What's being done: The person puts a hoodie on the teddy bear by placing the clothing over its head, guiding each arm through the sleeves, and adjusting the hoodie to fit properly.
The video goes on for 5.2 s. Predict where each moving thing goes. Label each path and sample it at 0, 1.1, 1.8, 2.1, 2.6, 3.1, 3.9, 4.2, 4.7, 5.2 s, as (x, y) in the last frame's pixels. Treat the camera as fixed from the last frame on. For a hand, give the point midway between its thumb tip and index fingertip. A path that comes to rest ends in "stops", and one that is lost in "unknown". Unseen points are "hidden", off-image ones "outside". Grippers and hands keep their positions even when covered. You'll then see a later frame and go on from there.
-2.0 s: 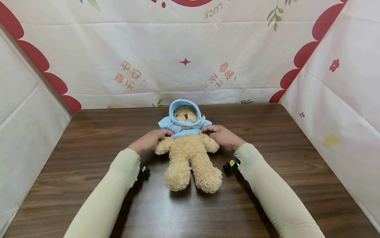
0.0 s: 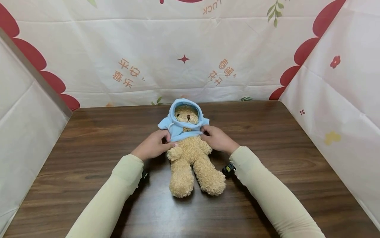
tan plush teddy bear: (190, 148) (188, 146) (187, 145) (189, 142) (189, 142) (186, 142) (186, 141) (188, 143) (189, 144) (190, 146)
left hand: (178, 144) (183, 146) (177, 148) (176, 147) (178, 146) (174, 143) (181, 140) (181, 142) (187, 140) (193, 141)

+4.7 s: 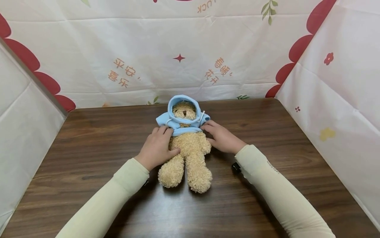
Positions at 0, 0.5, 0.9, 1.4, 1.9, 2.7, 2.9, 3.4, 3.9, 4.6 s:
left hand: (183, 140) (189, 140) (188, 142) (188, 143) (189, 143) (190, 141) (190, 143) (188, 143) (179, 140) (176, 145)
right hand: (207, 134) (206, 135) (207, 132) (201, 134) (199, 130) (204, 141) (205, 144) (207, 145) (206, 147) (199, 146)

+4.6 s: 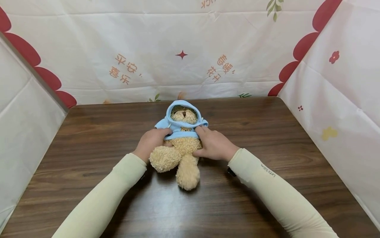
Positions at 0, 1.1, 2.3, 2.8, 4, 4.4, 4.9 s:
tan plush teddy bear: (183, 145) (184, 146) (182, 142) (182, 140) (180, 141) (188, 140) (190, 136)
small light blue hoodie: (182, 125) (182, 127) (181, 122) (182, 121) (177, 120) (176, 109) (186, 100)
left hand: (178, 143) (180, 150) (177, 137) (179, 135) (180, 138) (187, 130) (188, 122)
right hand: (200, 145) (200, 143) (199, 133) (201, 131) (205, 132) (206, 125) (203, 127)

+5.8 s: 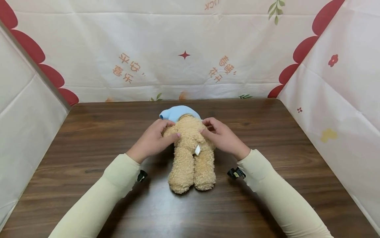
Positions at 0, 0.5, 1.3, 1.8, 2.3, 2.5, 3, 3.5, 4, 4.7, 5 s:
tan plush teddy bear: (189, 139) (183, 139) (188, 137) (188, 139) (186, 140) (186, 139) (184, 142) stops
small light blue hoodie: (179, 112) (178, 113) (177, 113) (179, 114) (179, 114) (181, 115) (184, 115) (186, 114) (184, 116) stops
left hand: (183, 131) (175, 130) (194, 131) (191, 137) (190, 131) (191, 131) (185, 126) (185, 121) (182, 124) (186, 130) (183, 135)
right hand: (206, 127) (201, 126) (197, 119) (197, 123) (197, 123) (197, 127) (196, 129) (194, 130) (194, 131) (195, 130) (194, 133)

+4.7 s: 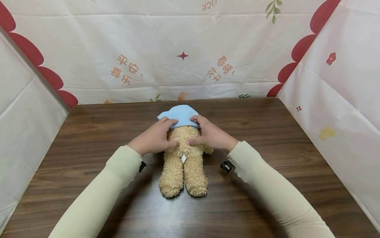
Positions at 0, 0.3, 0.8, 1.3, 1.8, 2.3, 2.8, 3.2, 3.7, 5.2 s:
tan plush teddy bear: (183, 142) (181, 143) (181, 146) (181, 150) (181, 150) (181, 148) (181, 147) (181, 147) (182, 148) (181, 150)
small light blue hoodie: (181, 116) (180, 118) (180, 122) (180, 127) (180, 128) (180, 125) (180, 125) (180, 125) (180, 127) (181, 128)
left hand: (184, 130) (182, 136) (178, 144) (175, 146) (178, 151) (172, 146) (167, 143) (170, 143) (167, 148) (167, 148)
right hand: (194, 130) (192, 134) (195, 142) (197, 144) (200, 149) (201, 146) (204, 140) (204, 138) (205, 141) (207, 144)

